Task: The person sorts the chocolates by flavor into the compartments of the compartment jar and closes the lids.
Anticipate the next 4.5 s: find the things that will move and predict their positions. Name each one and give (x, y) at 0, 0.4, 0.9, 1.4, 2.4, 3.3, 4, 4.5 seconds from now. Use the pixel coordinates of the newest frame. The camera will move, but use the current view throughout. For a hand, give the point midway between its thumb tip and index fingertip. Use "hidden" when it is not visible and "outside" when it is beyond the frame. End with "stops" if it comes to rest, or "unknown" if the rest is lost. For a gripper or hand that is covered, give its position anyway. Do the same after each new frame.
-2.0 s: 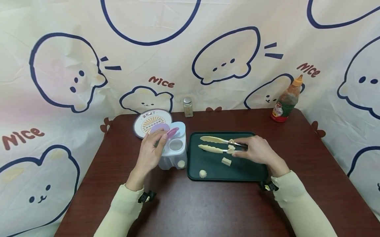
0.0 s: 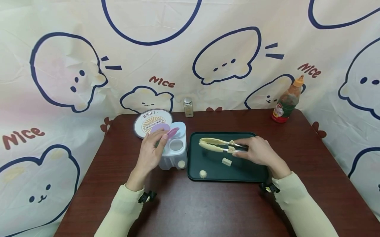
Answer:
yellow-tipped metal tongs: (229, 146) (227, 144) (220, 144) (210, 145) (223, 150) (230, 165) (230, 167) (230, 164)
white wedge-shaped chocolate: (202, 142) (196, 139) (187, 140) (178, 142) (178, 161) stops
right hand: (229, 148) (227, 147) (218, 147) (209, 148) (222, 152) (229, 167) stops

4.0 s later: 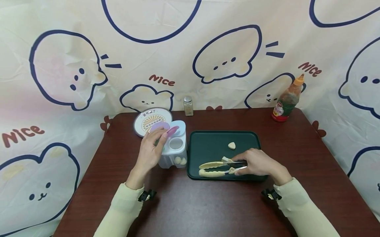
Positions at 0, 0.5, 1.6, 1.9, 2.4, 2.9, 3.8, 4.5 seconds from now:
yellow-tipped metal tongs: (229, 166) (230, 163) (228, 141) (221, 140) (212, 142) (213, 142) (238, 152) (251, 159)
round white chocolate: (202, 172) (201, 167) (192, 138) (186, 135) (177, 140) hidden hidden hidden
right hand: (228, 168) (229, 165) (226, 145) (220, 143) (211, 145) (213, 145) (238, 154) (251, 161)

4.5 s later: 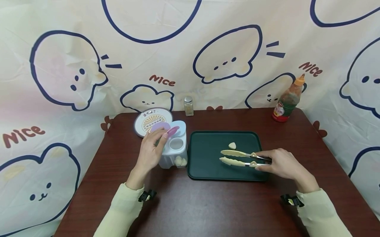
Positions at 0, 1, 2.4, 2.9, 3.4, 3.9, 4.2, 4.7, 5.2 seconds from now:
yellow-tipped metal tongs: (251, 159) (252, 160) (230, 145) (219, 142) (211, 144) (211, 143) (220, 141) (238, 142) (251, 146)
rectangular white chocolate: (226, 161) (224, 158) (198, 142) (185, 139) (177, 141) hidden hidden hidden hidden
right hand: (251, 161) (252, 162) (230, 148) (218, 145) (210, 147) (210, 146) (219, 145) (237, 145) (251, 149)

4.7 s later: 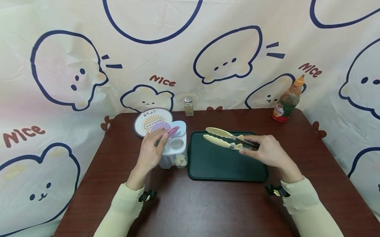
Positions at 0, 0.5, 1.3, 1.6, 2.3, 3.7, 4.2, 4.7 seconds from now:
yellow-tipped metal tongs: (238, 142) (251, 146) (256, 150) (257, 150) (255, 148) (227, 143) (214, 144) (212, 145)
heart-shaped white chocolate: (233, 145) (233, 145) (233, 145) (231, 142) (230, 141) (194, 137) (180, 139) hidden
right hand: (237, 145) (251, 149) (256, 152) (257, 152) (255, 150) (227, 147) (213, 147) (210, 147)

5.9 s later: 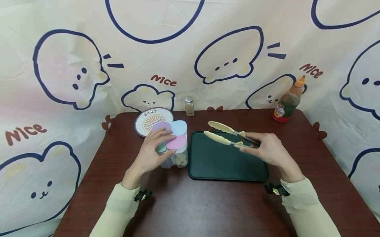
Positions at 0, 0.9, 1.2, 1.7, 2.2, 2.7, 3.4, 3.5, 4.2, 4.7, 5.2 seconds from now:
yellow-tipped metal tongs: (239, 139) (260, 139) (267, 139) (280, 142) (282, 146) (284, 148) stops
left hand: (172, 144) (172, 142) (172, 142) (172, 142) (172, 142) (173, 143) (173, 141) (174, 141) (178, 139) stops
right hand: (238, 142) (259, 142) (266, 142) (278, 146) (283, 149) (284, 151) stops

